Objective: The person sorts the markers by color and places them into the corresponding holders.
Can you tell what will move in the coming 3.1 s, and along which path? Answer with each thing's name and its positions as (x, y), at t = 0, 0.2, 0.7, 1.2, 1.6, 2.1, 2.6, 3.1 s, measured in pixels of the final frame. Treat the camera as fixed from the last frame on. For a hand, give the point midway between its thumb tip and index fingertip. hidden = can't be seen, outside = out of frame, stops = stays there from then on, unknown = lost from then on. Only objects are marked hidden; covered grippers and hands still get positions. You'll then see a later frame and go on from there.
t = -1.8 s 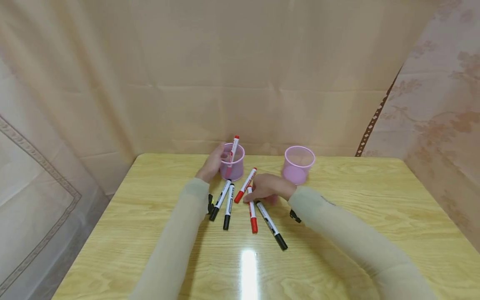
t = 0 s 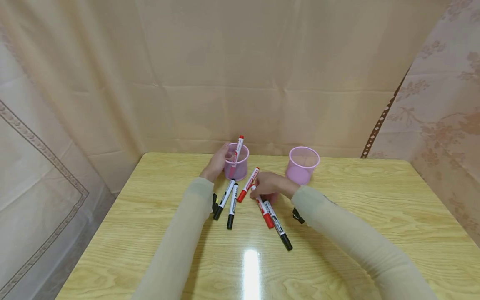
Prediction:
red-capped white marker: (262, 208) (263, 207) (263, 207) (260, 202) (258, 196) (259, 190) (257, 183) (258, 178)
right hand: (255, 196) (256, 195) (255, 194) (253, 189) (249, 181) (249, 174) (249, 167) (249, 160)

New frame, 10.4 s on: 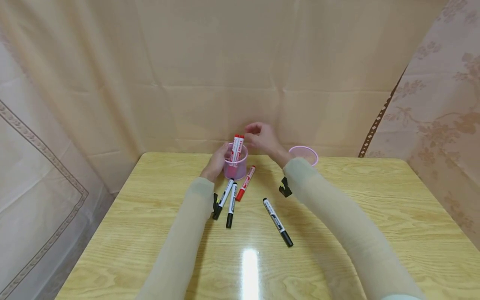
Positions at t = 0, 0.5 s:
right hand: (246, 133) (250, 148)

